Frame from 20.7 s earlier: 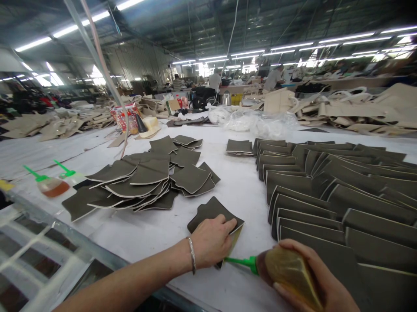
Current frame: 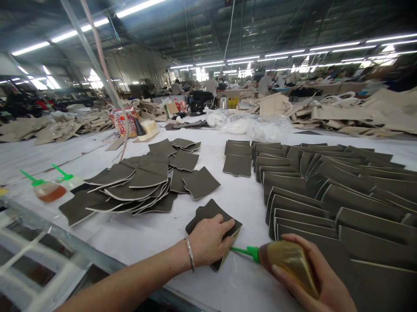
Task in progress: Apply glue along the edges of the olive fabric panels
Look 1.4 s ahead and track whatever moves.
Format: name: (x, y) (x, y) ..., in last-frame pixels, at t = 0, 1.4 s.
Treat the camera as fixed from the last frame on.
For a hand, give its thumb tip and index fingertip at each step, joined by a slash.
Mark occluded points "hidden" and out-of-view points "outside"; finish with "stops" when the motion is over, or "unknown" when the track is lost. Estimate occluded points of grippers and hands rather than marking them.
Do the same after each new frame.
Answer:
amber glue bottle with green nozzle: (285, 263) (291, 252)
right hand: (280, 266)/(285, 242) (283, 252)/(289, 231)

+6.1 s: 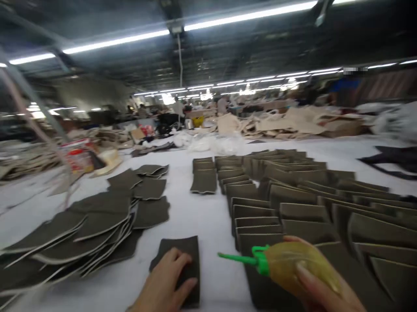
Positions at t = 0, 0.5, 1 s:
olive fabric panel: (177, 267) (166, 265) (165, 262)
left hand: (193, 282)/(193, 269) (184, 289)/(188, 267) (176, 267)/(184, 265)

